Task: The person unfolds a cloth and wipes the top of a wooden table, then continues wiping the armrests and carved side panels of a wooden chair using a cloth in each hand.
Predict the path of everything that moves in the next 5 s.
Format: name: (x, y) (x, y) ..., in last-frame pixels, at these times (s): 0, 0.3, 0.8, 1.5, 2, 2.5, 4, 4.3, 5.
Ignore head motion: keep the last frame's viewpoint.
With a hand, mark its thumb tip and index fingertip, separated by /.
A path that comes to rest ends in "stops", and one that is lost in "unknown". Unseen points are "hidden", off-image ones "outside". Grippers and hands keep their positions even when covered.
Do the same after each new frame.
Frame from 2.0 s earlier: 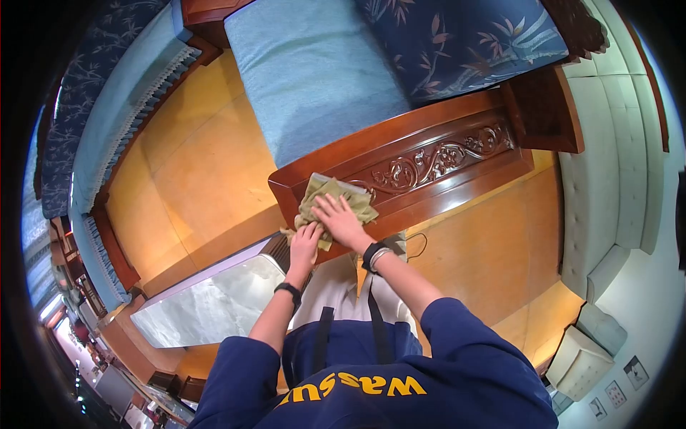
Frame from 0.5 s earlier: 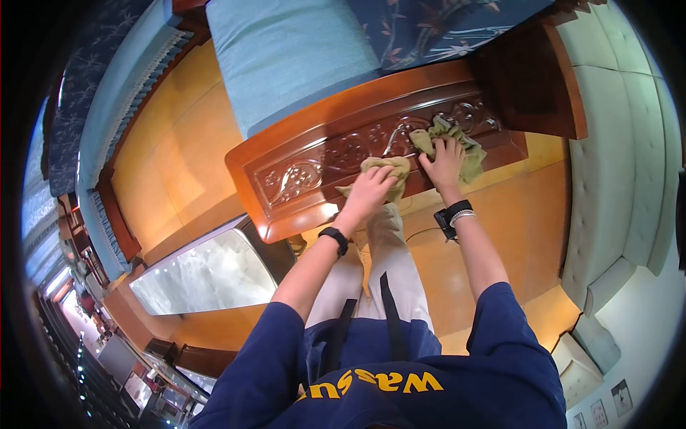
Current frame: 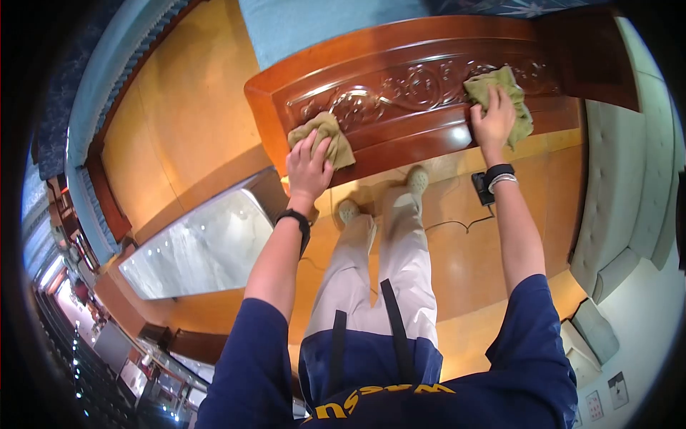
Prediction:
yellow-green cleaning cloth: (324, 139) (324, 138) (320, 140) (328, 169) (334, 188) (366, 155) (374, 161) (358, 165) (354, 166)
olive cleaning cloth with grey trim: (502, 102) (500, 101) (501, 105) (441, 140) (401, 165) (409, 140) (399, 241) (393, 237) (388, 238)
left hand: (326, 160)/(328, 138) (327, 161)/(329, 138) (322, 158)/(324, 135) (331, 171)/(326, 161) (341, 178)/(341, 185) (369, 156)/(376, 159) (375, 165)/(371, 168) (360, 168)/(356, 173) (354, 170)/(350, 171)
right hand: (479, 104)/(491, 86) (482, 103)/(491, 85) (482, 103)/(489, 90) (486, 102)/(499, 90) (385, 166)/(385, 163) (392, 146)/(391, 146) (403, 250)/(403, 253) (403, 244)/(399, 246) (397, 243)/(397, 241)

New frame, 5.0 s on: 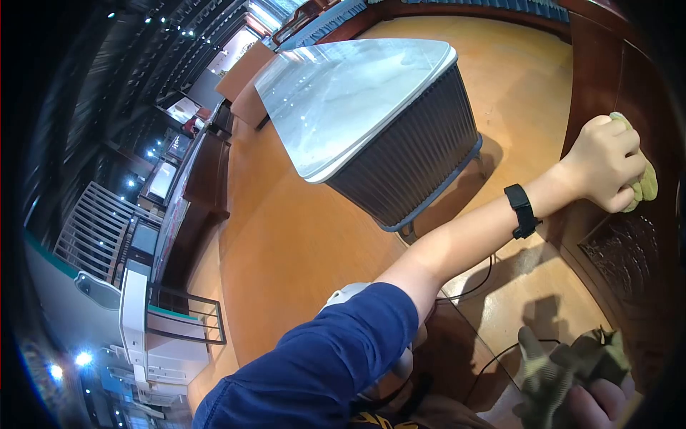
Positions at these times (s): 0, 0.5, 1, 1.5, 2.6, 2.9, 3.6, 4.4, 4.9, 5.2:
yellow-green cleaning cloth: (640, 172) (640, 172) (640, 174) (641, 176) (574, 16) (568, 35) (563, 43) stops
olive cleaning cloth with grey trim: (570, 373) (565, 397) outside outside (661, 243) hidden (588, 276) (616, 392) (652, 264) (599, 425)
left hand: (627, 188)/(628, 175) (628, 185)/(629, 172) (630, 183)/(631, 173) (631, 180)/(632, 172) (590, 49)/(553, 4) (571, 44)/(565, 26) (561, 53)/(573, 68) (554, 49)/(569, 70) stops
right hand: (563, 414)/(581, 404) (550, 423)/(568, 411) unknown

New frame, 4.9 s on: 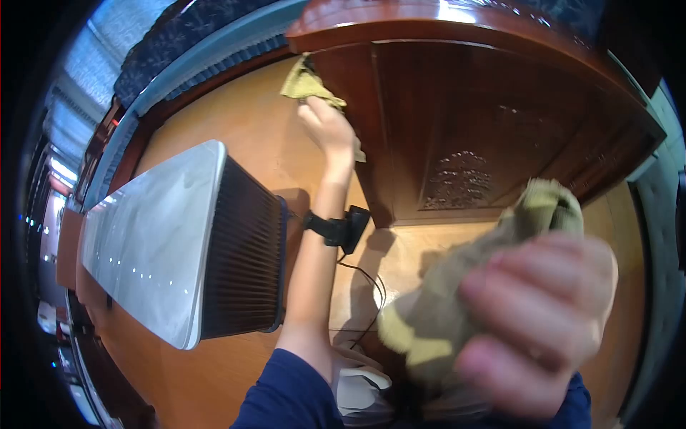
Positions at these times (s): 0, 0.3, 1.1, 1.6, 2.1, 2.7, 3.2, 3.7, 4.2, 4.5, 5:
yellow-green cleaning cloth: (307, 84) (307, 84) (309, 81) (310, 79) (313, 81) (333, 119) (364, 192) (361, 109) (378, 153) (377, 146) (373, 146)
olive cleaning cloth with grey trim: (472, 279) (529, 353) (539, 364) (473, 366) (426, 329) (441, 107) (430, 187) (434, 114) (435, 194) (403, 216) (415, 306)
left hand: (307, 95)/(328, 101) (305, 93)/(327, 100) (308, 89)/(325, 93) (308, 91)/(324, 92) (310, 90)/(324, 89) (341, 138)/(347, 130) (371, 199)/(357, 179) (375, 94)/(324, 79) (391, 176)/(399, 166) stops
right hand: (464, 350)/(493, 336) outside (554, 405)/(548, 410) outside (452, 326)/(447, 294) (419, 134)/(419, 100) (416, 198)/(397, 191) (425, 137)/(411, 123) (418, 207)/(406, 200) (377, 282)/(344, 262) (361, 417)/(369, 406)

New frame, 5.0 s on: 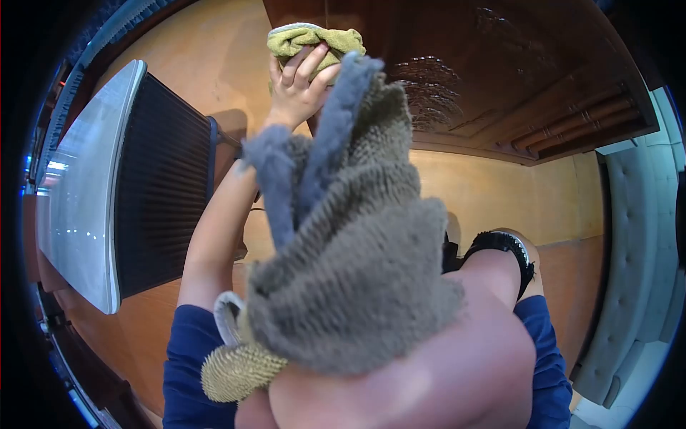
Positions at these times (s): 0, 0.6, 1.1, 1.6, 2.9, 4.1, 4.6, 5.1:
yellow-green cleaning cloth: (315, 45) (316, 51) (320, 41) (339, 35) outside outside (281, 19) (305, 106)
olive cleaning cloth with grey trim: (343, 247) (317, 214) (387, 114) (426, 59) outside (427, 71) stops
left hand: (333, 78)/(340, 66) (329, 79)/(339, 68) (328, 65)/(338, 51) (363, 70)/(367, 46) (406, 20)/outside outside (321, 38)/(257, 16) (319, 118)/(294, 99)
right hand: outside (270, 416)/(273, 409) (476, 156)/(432, 95) (396, 73)/(392, 54) (451, 14)/outside (407, 86)/(400, 67) stops

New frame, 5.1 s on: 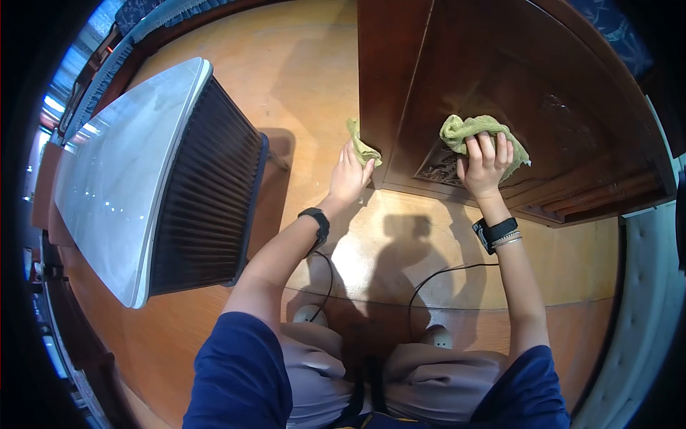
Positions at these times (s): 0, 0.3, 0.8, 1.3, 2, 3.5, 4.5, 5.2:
yellow-green cleaning cloth: (362, 147) (363, 162) (367, 3) (381, 13) (381, 29) (370, 44) (397, 44) (416, 148)
olive cleaning cloth with grey trim: (482, 139) (484, 140) (483, 139) (528, 52) (487, 124) (450, 192) (526, 95) (461, 178)
left hand: (373, 161)/(352, 137) (369, 162)/(351, 146) (401, 33)/outside (409, 48)/(358, 3) (413, 64)/(364, 16) (392, 62)/(336, 25) (405, 64)/(402, 18) (417, 172)/(439, 159)
right hand: (461, 150)/(463, 131) (464, 149)/(463, 132) (478, 152)/(471, 133) (536, 95)/(548, 57) (499, 141)/(503, 117) (441, 205)/(438, 200) (543, 116)/(546, 87) (435, 194)/(431, 187)

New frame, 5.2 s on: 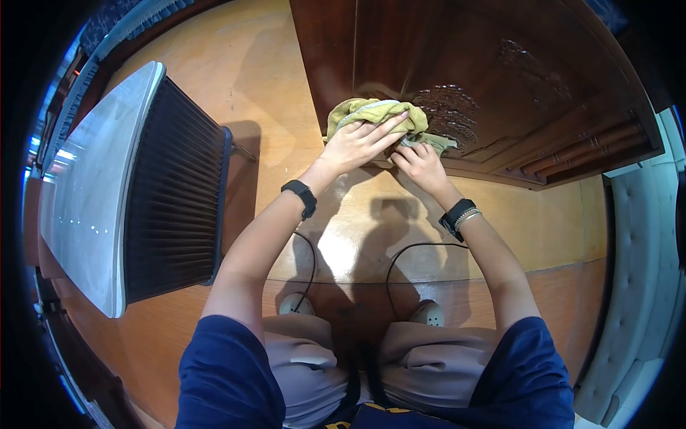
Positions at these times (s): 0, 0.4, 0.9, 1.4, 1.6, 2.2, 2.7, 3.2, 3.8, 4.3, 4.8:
yellow-green cleaning cloth: (375, 118) (399, 90) (423, 43) (411, 96) (409, 98) (408, 5) (376, 95) (372, 143) (464, 60) (396, 150) (427, 119)
olive cleaning cloth with grey trim: (429, 145) (419, 141) (491, 84) (484, 113) (481, 117) (477, 87) (459, 107) (441, 155) (516, 94) (454, 157) (462, 123)
left hand: (379, 143)/(400, 126) (401, 117)/(424, 95) (436, 86)/(459, 61) (415, 116)/(437, 104) (408, 117)/(432, 107) (419, 47)/(450, 11) (383, 117)/(400, 108) (367, 168)/(384, 153) (472, 91)/(486, 78) (396, 170)/(413, 154) (415, 107)/(438, 89)
right hand: (403, 164)/(398, 157) (423, 144)/(415, 133) (491, 84)/(496, 65) (448, 117)/(455, 104) (449, 126)/(452, 110) (487, 91)/(495, 67) (430, 112)/(428, 101) (430, 169)/(425, 161) (518, 100)/(526, 79) (440, 169)/(437, 160) (475, 129)/(467, 114)

